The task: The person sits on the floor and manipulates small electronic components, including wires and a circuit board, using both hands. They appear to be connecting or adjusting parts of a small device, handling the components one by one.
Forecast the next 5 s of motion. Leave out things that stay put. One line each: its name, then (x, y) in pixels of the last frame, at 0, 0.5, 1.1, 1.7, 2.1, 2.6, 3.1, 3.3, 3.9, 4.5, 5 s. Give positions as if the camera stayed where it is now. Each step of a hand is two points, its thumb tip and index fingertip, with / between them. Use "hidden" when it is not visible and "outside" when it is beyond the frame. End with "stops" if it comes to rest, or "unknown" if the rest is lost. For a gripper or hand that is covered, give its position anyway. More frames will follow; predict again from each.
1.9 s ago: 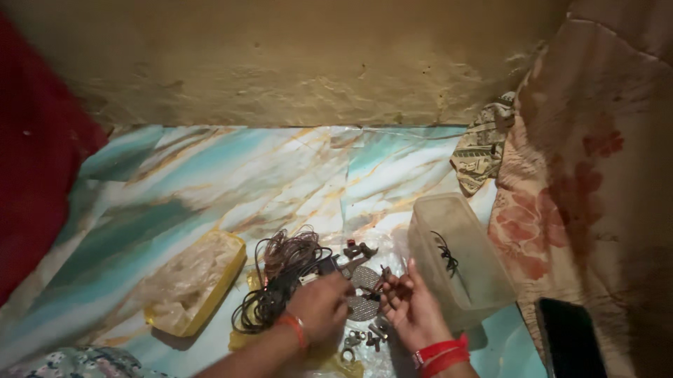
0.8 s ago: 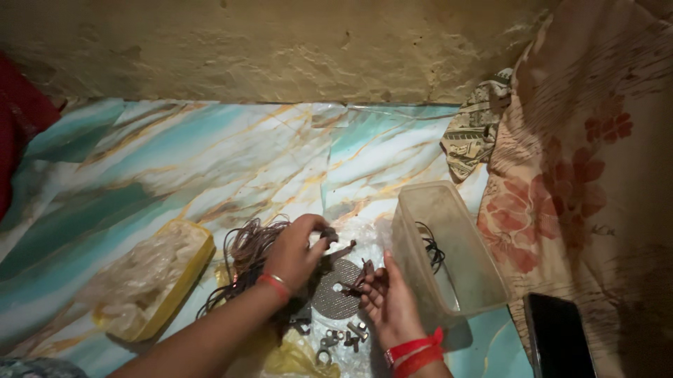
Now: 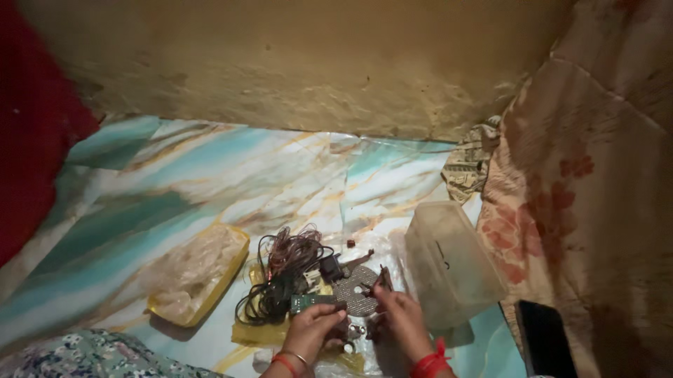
small dark metal fitting: (342, 309) (342, 314) (355, 310) (357, 292) (357, 285) (358, 288) (352, 285) (346, 286) (352, 291) (353, 293) (364, 304)
left hand: (340, 314)/(340, 310) (343, 324)/(345, 315) (359, 321)/(355, 312) (352, 303)/(350, 297) (356, 299)/(352, 279) (347, 297)/(348, 282) (344, 297)/(344, 276) (346, 296)/(339, 274) (345, 289)/(344, 287) (345, 289)/(346, 287) (360, 302)/(360, 300)
right hand: (381, 289)/(379, 305) (373, 311)/(373, 317) (390, 301)/(387, 306) (380, 283)/(374, 288) (376, 289)/(372, 286) (375, 289)/(372, 288) (363, 292)/(361, 290) (358, 297)/(359, 287) (371, 279)/(370, 295) (366, 287)/(360, 298) (378, 307)/(375, 321)

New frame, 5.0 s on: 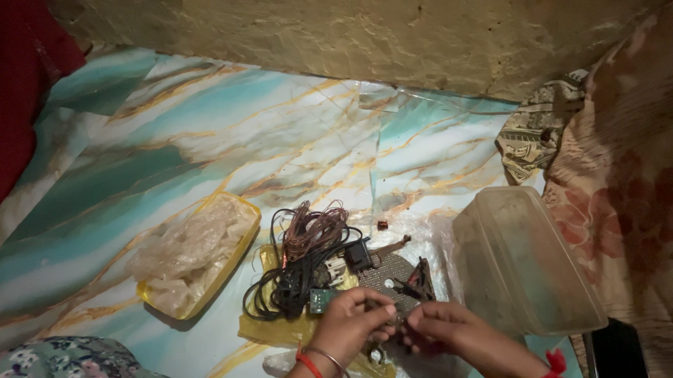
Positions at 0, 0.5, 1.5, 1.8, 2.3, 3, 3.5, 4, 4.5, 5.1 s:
small dark metal fitting: (397, 318) (394, 315) (403, 324) (398, 323) (392, 318) (395, 318) (405, 323) (404, 325) (393, 321) (384, 296)
left hand: (390, 310)/(390, 305) (389, 313)/(387, 306) (396, 321)/(397, 315) (395, 320)/(394, 312) (389, 318)/(388, 309) (388, 308)/(390, 300) (398, 317)/(402, 309) (402, 326)/(402, 311) (392, 323)/(390, 307) (378, 298)/(372, 292)
right hand: (415, 320)/(409, 336) (406, 325)/(398, 334) (411, 330)/(401, 346) (406, 334)/(403, 348) (400, 330)/(395, 343) (411, 318)/(404, 333) (420, 328)/(409, 348) (410, 339)/(414, 357) (398, 339)/(395, 351) (406, 298)/(402, 292)

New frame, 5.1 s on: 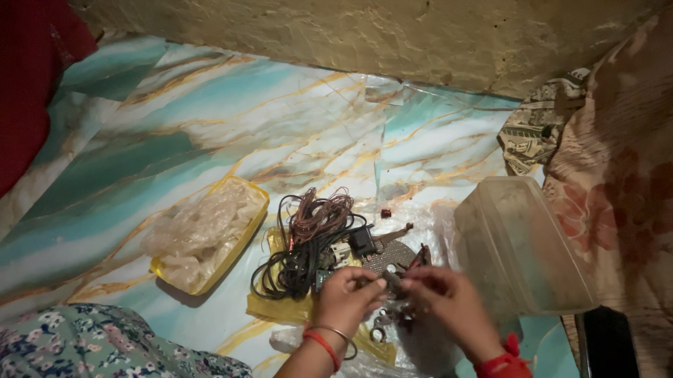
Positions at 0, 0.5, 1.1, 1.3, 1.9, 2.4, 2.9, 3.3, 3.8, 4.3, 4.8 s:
small dark metal fitting: (387, 281) (364, 276) (360, 271) (358, 271) (359, 267) (362, 272) (366, 275) (372, 277) (370, 274) (367, 276) (373, 278)
flat metal spanner: hidden hidden (414, 280) (396, 279) (384, 271) (381, 275) (381, 275) (384, 275) (384, 272) (383, 271) (398, 294)
left hand: (382, 284)/(376, 278) (372, 276)/(365, 260) (368, 267)/(366, 261) (365, 266)/(362, 262) (359, 262)/(357, 259) (360, 263)/(359, 261) (365, 266)/(361, 264) (373, 272)/(367, 267) (372, 270)/(365, 271) (367, 267)/(364, 274) (395, 280)/(376, 256)
right hand: (409, 284)/(405, 279) (414, 282)/(416, 276) (426, 260)/(415, 282) (404, 274)/(394, 288) (390, 290)/(384, 289) (383, 301)/(387, 290) (383, 298)/(384, 288) (390, 279)/(379, 298) (385, 288)/(383, 298) (383, 287)/(394, 295) (405, 277)/(395, 308)

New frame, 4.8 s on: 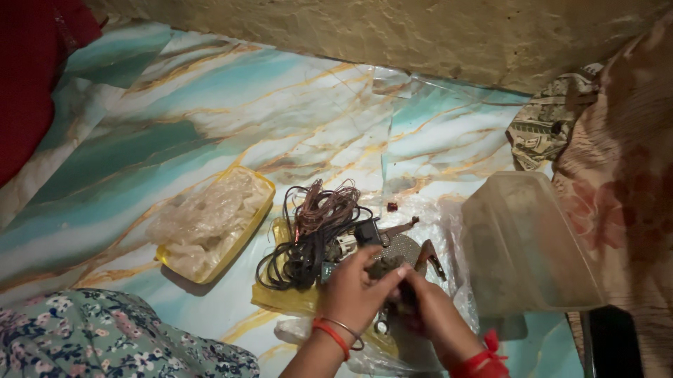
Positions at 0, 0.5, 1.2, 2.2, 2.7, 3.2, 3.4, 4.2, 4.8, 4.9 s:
small dark metal fitting: (377, 269) (375, 264) (365, 264) (363, 264) (360, 263) (353, 265) (342, 259) (366, 264) stops
flat metal spanner: (403, 286) (395, 278) (384, 266) (381, 263) (376, 269) (371, 276) (402, 255) (415, 278) (414, 285) (413, 286)
left hand: (401, 271)/(381, 247) (391, 260)/(382, 273) (356, 240)/(362, 278) (358, 238)/(361, 274) (354, 239)/(358, 266) (346, 236)/(356, 264) (327, 230)/(340, 254) (371, 253)/(369, 247) stops
right hand: (409, 269)/(399, 299) (406, 267)/(408, 301) (386, 277)/(390, 297) (382, 278)/(395, 296) (375, 285)/(391, 284) (374, 294)/(388, 282) (402, 275)/(407, 265) (429, 262)/(442, 265) (413, 289)/(422, 280) (412, 294)/(422, 283)

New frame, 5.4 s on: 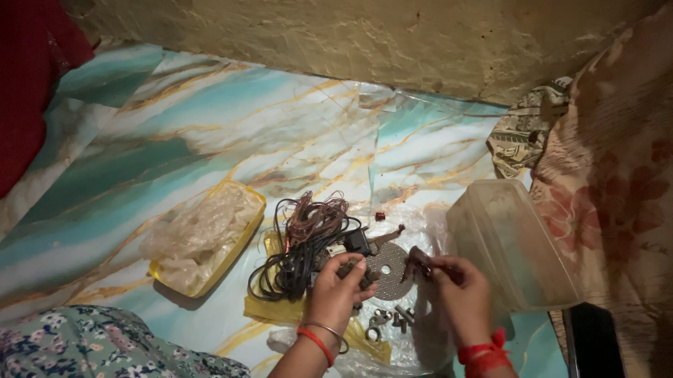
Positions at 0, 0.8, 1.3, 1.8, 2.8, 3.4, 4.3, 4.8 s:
small dark metal fitting: (357, 273) (367, 277) stops
left hand: (361, 264)/(361, 258) (369, 273)/(370, 261) (366, 267)/(365, 265) (365, 268)/(368, 274) (374, 272)/(374, 265) (364, 273)/(365, 272) (370, 270)/(370, 269) (375, 276)/(370, 264)
right hand: (437, 272)/(435, 263) (385, 281)/(390, 295) (386, 278)/(384, 286) (383, 282)/(385, 290) (391, 278)/(388, 295) (393, 282)/(384, 280) (385, 279)/(385, 285) (392, 278)/(386, 297)

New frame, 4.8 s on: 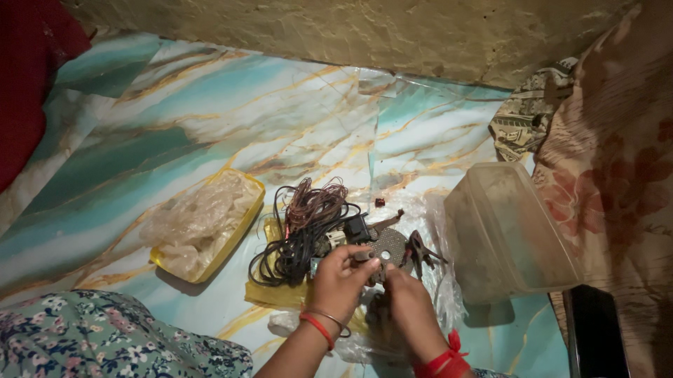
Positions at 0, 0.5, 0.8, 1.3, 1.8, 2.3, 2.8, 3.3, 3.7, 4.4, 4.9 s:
small dark metal fitting: (371, 262) (370, 265) (370, 263) (373, 261) (376, 264) (371, 264) (375, 265) (378, 261) (383, 262) (387, 256) (385, 252)
left hand: (375, 264)/(371, 252) (365, 253)/(372, 258) (369, 255)/(372, 252) (376, 260)/(374, 248) (375, 256)/(373, 245) (365, 251)/(371, 250) (369, 254)/(369, 257) (370, 256)/(371, 250) (373, 268)/(374, 261) (374, 263)/(378, 258) (371, 259)/(375, 250)
right hand: (393, 266)/(387, 285) (384, 268)/(388, 275) (387, 267)/(390, 282) (392, 268)/(377, 281) (395, 262)/(398, 291) (383, 269)/(390, 277) (386, 268)/(379, 269) (392, 266)/(385, 269) (395, 268)/(395, 259) (395, 265)/(393, 252) (401, 258)/(392, 243)

